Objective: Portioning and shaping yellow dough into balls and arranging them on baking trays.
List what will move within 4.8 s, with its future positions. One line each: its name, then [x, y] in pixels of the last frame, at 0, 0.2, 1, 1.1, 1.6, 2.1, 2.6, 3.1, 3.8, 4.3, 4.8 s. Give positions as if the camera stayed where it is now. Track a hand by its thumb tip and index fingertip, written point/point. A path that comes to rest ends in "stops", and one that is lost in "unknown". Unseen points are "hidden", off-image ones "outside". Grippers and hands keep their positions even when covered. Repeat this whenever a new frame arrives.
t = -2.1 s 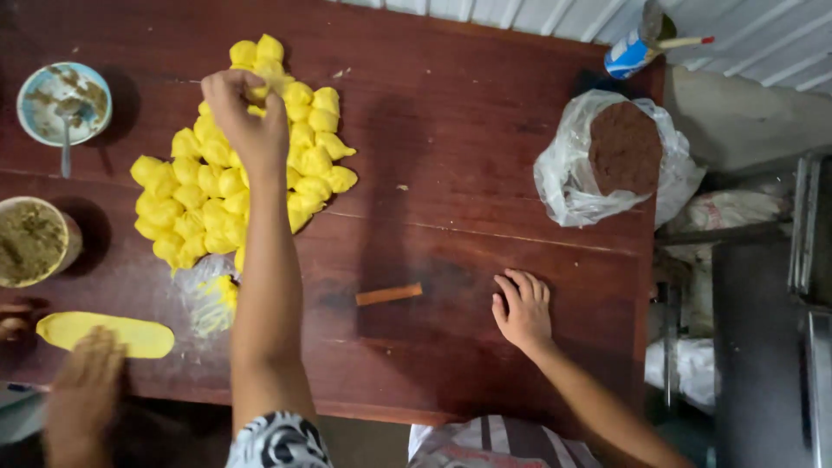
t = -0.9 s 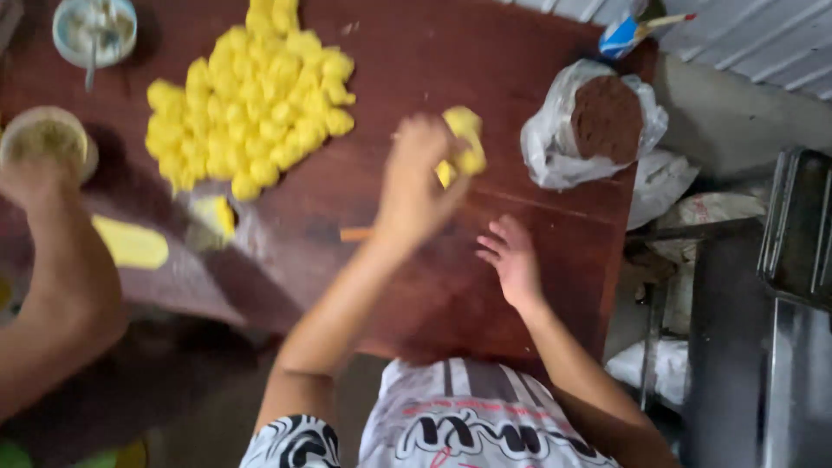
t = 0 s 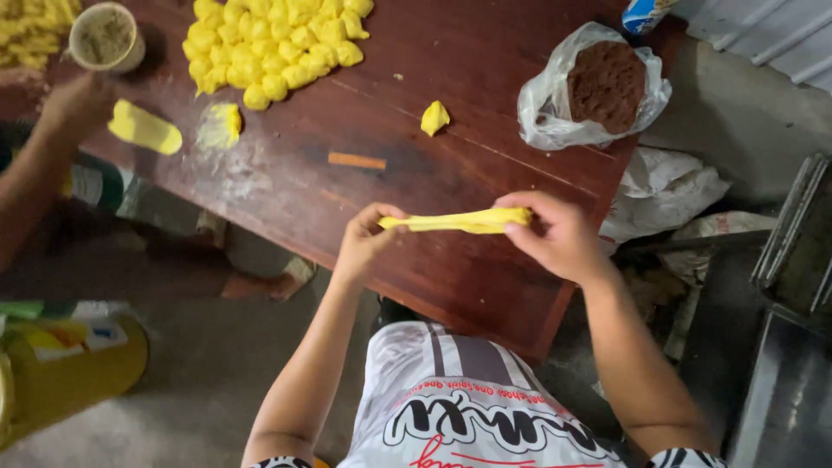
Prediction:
bow-shaped yellow dough piece: [416, 222] [401, 176] [406, 168] [383, 167] [407, 195] stops
curved yellow dough piece: [497, 218] [463, 192] [505, 158] [524, 162] [484, 178] stops
round yellow dough piece: hidden hidden hidden hidden hidden [362, 20] [409, 149] stops
dimpled yellow dough piece: hidden hidden hidden hidden hidden hidden hidden [368, 53] [479, 103] stops
left hand: [403, 230]/[402, 219] [396, 173]/[393, 147] [390, 166]/[392, 152] [370, 167]/[373, 154] [385, 70]/[375, 43] [392, 15]/[395, 9] [373, 80]/[379, 62] [401, 34]/[405, 18] outside outside outside
right hand: [510, 227]/[503, 203] [465, 188]/[457, 168] [486, 138]/[485, 134] [519, 139]/[518, 135] [487, 203]/[495, 185] [485, 205]/[498, 188] [483, 204]/[495, 187] [484, 207]/[496, 188] [484, 210]/[497, 192] [484, 201]/[499, 183] [493, 195]/[507, 186]

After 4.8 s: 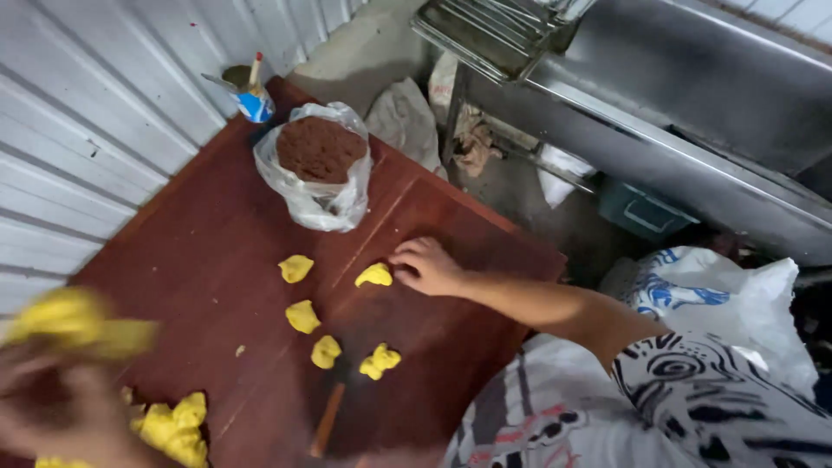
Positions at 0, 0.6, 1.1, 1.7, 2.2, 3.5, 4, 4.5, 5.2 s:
two-lobed yellow dough piece: [71, 325] [466, 276] [424, 320] [442, 336] [348, 306] stops
small yellow dough piece: hidden hidden hidden [392, 286] [393, 320] [375, 275] stops
oval yellow dough piece: hidden hidden [466, 262] [413, 260] [455, 121] [416, 251] stops
yellow dough ball: hidden hidden hidden hidden hidden hidden [61, 448] [421, 316] [460, 285]
left hand: [75, 368]/[44, 371] [468, 264]/[440, 252] [398, 336]/[391, 331] [451, 327]/[391, 315] [409, 321]/[387, 307] [146, 410]/[103, 407] [73, 454]/[56, 453] [394, 352]/[355, 306] [138, 408]/[91, 395]
right hand: [398, 275]/[392, 260] [482, 255]/[451, 266] [483, 262]/[466, 261] [413, 260]/[393, 256] [499, 152]/[478, 145] [460, 292]/[446, 259] [468, 292]/[451, 269] [400, 297]/[385, 307] [492, 290]/[489, 256]

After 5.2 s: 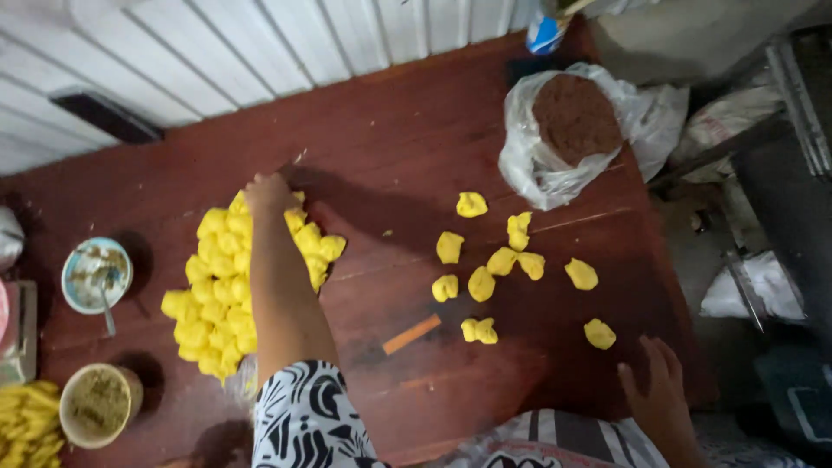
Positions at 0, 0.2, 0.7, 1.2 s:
large yellow dough lump: [279, 202] [288, 198] [542, 270] [644, 323]
left hand: [295, 214]/[274, 181] [296, 166]/[292, 165] [500, 290]/[496, 273] [627, 317]/[606, 290]
right hand: [622, 366]/[645, 336] [616, 356]/[631, 327] [612, 299]/[598, 237] [644, 300]/[644, 287]

